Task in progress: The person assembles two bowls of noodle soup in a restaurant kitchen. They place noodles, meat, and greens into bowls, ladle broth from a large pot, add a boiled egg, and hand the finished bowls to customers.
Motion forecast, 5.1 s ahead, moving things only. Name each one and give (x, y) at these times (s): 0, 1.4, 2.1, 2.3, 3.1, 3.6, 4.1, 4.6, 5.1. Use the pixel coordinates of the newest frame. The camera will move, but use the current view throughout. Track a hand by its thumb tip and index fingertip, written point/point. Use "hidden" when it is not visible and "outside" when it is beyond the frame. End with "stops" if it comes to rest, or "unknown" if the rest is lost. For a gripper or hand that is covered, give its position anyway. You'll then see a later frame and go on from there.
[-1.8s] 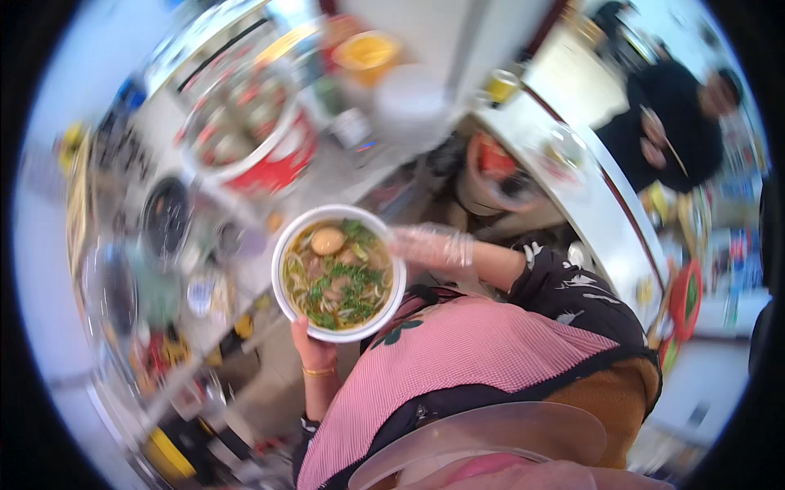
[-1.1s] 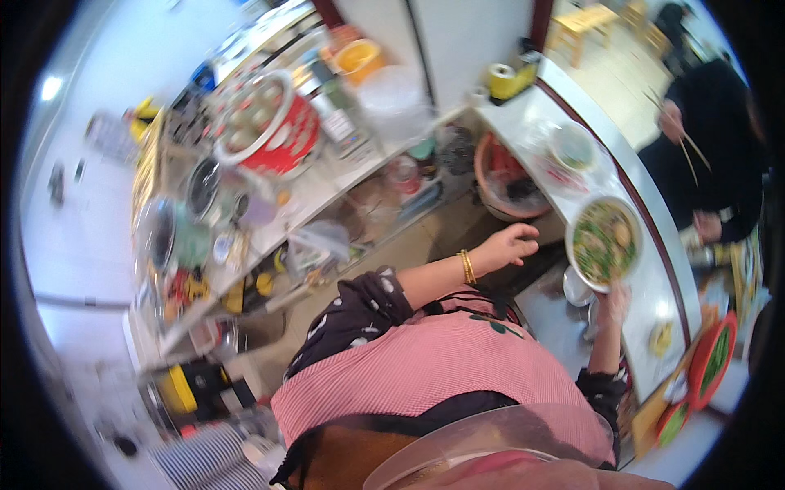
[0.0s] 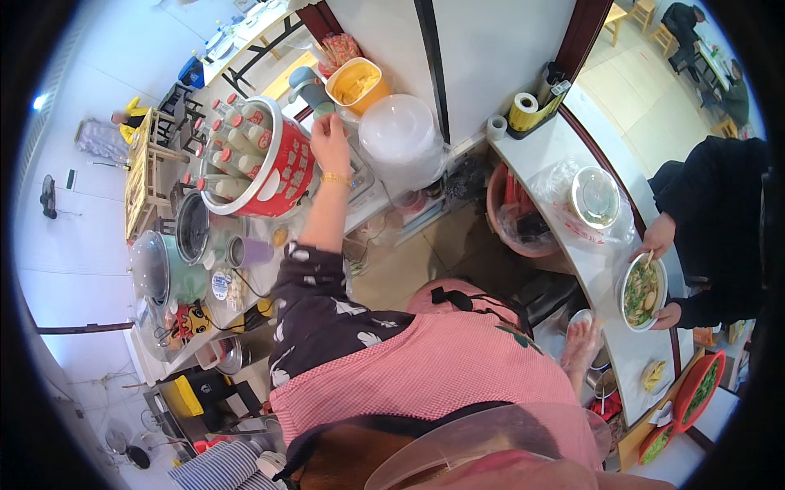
clear round plastic lid: hidden hidden hidden hidden hidden hidden hidden (499, 247) (532, 270)
left hand: (335, 115)/(336, 116) (360, 80)/(358, 74) (331, 122)/(330, 104) (345, 117)/(352, 99) (350, 112)/(352, 108) (345, 100)/(344, 98) (302, 75)/(304, 74) (470, 295)/(481, 290) (322, 90)/(312, 90)
right hand: (599, 323)/(595, 316) (562, 292)/(562, 283) (559, 294)/(557, 285) (558, 294)/(556, 285) (551, 291)/(549, 283) (550, 290)/(546, 284) (559, 294)/(559, 284) (521, 276)/(506, 260) (546, 283)/(530, 285)

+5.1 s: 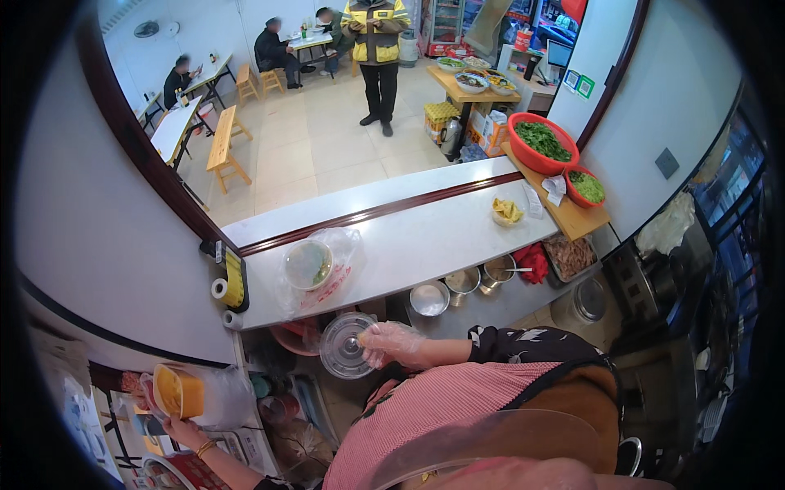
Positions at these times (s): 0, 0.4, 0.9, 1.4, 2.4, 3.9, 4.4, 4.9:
yellow plastic tub: (179, 392) (155, 410) (165, 406) (170, 403) stops
clear round plastic lid: (350, 345) (351, 344) (369, 332) (470, 302) (508, 228) (477, 298) (443, 319) (331, 263)
small clear bowl of yellow food: (507, 212) (507, 212) (507, 212) (507, 212) (507, 220) (480, 294) (445, 320) (334, 264)
left hand: (160, 418)/(157, 424) (150, 427)/(148, 432) (184, 424)/(179, 424) (456, 302)/(459, 295) (497, 212)/(489, 207) (473, 255)/(470, 266) (418, 303)/(421, 315) (300, 278)/(314, 278)
right hand: (362, 338)/(366, 349) (362, 336)/(365, 348) (385, 323)/(383, 331) (491, 269)/(480, 278) (525, 224)/(525, 230) (476, 266)/(476, 270) (465, 307)/(471, 303) (354, 273)/(355, 269)

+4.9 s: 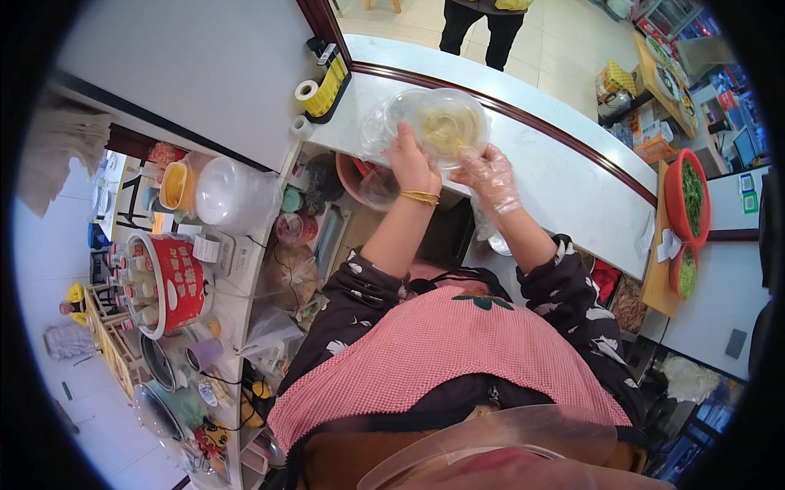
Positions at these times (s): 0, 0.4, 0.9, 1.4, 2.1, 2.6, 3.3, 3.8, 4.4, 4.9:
clear round plastic lid: (442, 126) (482, 152) (503, 145) stops
small clear bowl of yellow food: (444, 129) (482, 154) (502, 147) stops
clear takeaway bowl of noodles: hidden hidden hidden (598, 485) (598, 485) (592, 481) (631, 425) (611, 403) (613, 345) (626, 249)
left hand: (400, 120)/(415, 130) (459, 151)/(457, 162) (533, 241)/(532, 237) (601, 382)/(604, 381) (630, 410)/(629, 411) (600, 448)/(599, 447) (624, 427)/(623, 407) (586, 403)/(584, 383) (574, 360)/(556, 336) (582, 268)/(568, 241)
right hand: (461, 155)/(464, 150) (483, 186)/(494, 180) (541, 329)/(539, 326) (593, 437)/(594, 433) (595, 463)/(594, 461) (578, 482)/(574, 481) (623, 426)/(626, 426) (629, 359)/(628, 347) (568, 258)/(568, 255) (577, 267)/(575, 270)

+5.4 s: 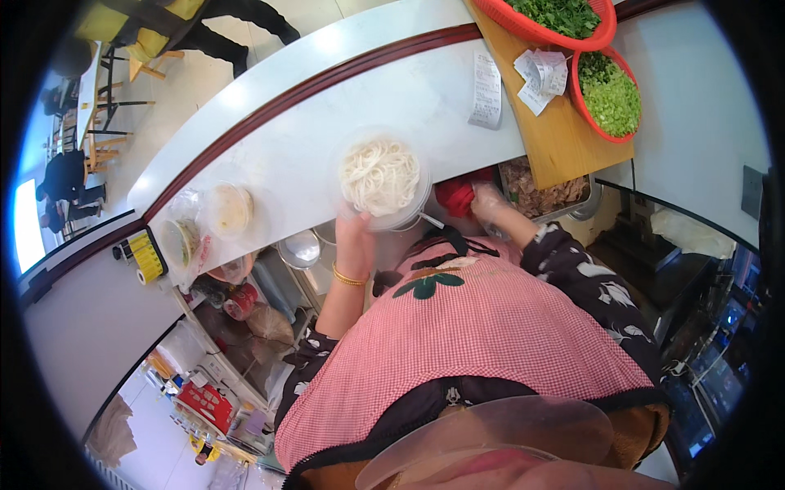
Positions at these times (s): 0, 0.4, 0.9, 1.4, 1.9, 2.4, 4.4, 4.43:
clear takeaway bowl of noodles: (383, 179) (399, 158) (427, 145) (455, 111) (515, 57) (509, 73) (362, 282) (362, 281)
handful of chopped cilantro: hidden hidden hidden (546, 2) outside (506, 70) (372, 253) (373, 253)
left hand: (364, 213)/(356, 178) (379, 200)/(371, 167) (402, 194)/(390, 163) (421, 167)/(411, 136) (490, 93)/(478, 77) (482, 110)/(475, 93) (363, 290)/(353, 258) (362, 290)/(353, 259)
right hand: (473, 200)/(473, 195) (513, 168)/(507, 171) (587, 53)/(586, 58) (539, 6)/outside outside (540, 69)/(528, 49) (429, 204)/(425, 193) (428, 203)/(425, 192)

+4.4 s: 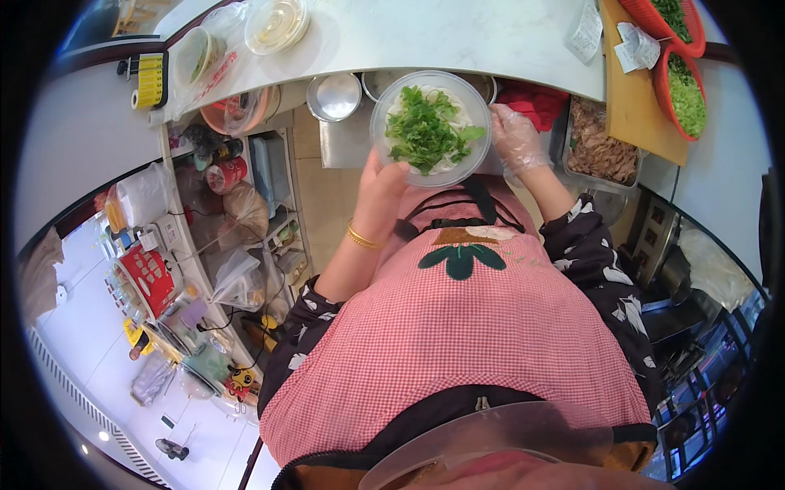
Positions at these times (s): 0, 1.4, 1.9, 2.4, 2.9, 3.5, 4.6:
clear takeaway bowl of noodles: (432, 129) (311, 155) (298, 139) (305, 124) (462, 128) (614, 244) (643, 308)
handful of chopped cilantro: (429, 129) (310, 156) (297, 140) (302, 123) (451, 124) (614, 236) (646, 304)
metal seasoning spoon: hidden (339, 94) (378, 89) (366, 71) (337, 84) hidden hidden
left hand: (403, 164)/(399, 131) (304, 187)/(299, 174) (292, 170)/(292, 159) (289, 162)/(286, 141) (424, 160)/(418, 109) (599, 243)/(601, 204) (650, 295)/(652, 280)
right hand: (495, 115)/(492, 106) (372, 99)/(371, 92) (398, 96)/(398, 91) (382, 76)/(382, 63) (491, 121)/(473, 95) (635, 275)/(646, 270) (649, 337)/(648, 335)

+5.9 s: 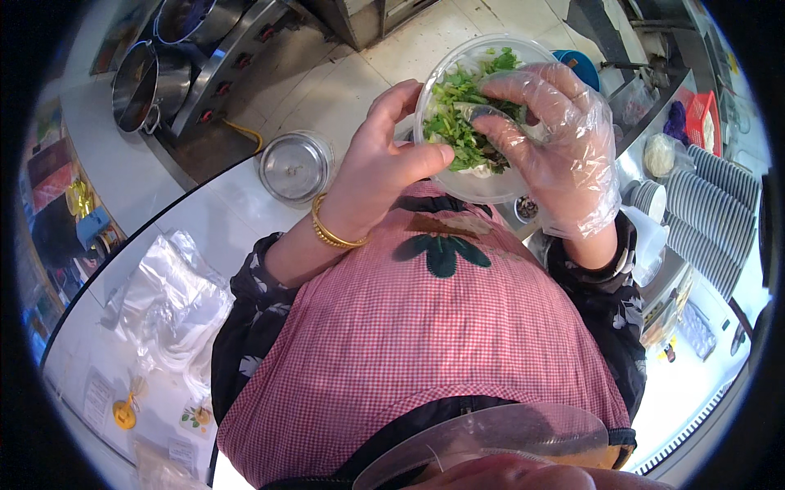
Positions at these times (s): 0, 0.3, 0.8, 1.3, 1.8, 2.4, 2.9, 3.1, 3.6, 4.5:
clear takeaway bowl of noodles: (488, 118) (483, 114) (468, 110) (460, 114) (451, 117) (476, 98) (488, 48) outside outside outside
handful of chopped cilantro: (467, 113) (461, 110) (461, 105) (452, 109) (444, 114) (468, 93) (483, 45) outside outside outside
single cilantro leaf: hidden hidden (516, 72) (507, 77) (512, 73) (513, 21) outside outside outside outside
left hand: (445, 149)/(431, 87) (439, 148)/(427, 87) (421, 143)/(408, 85) unknown
right hand: (493, 119)/(499, 88) (499, 100)/(507, 89) (549, 62)/(527, 68) (533, 81)/(522, 78) (561, 76)/(520, 65) (538, 61)/(538, 53) outside outside outside outside

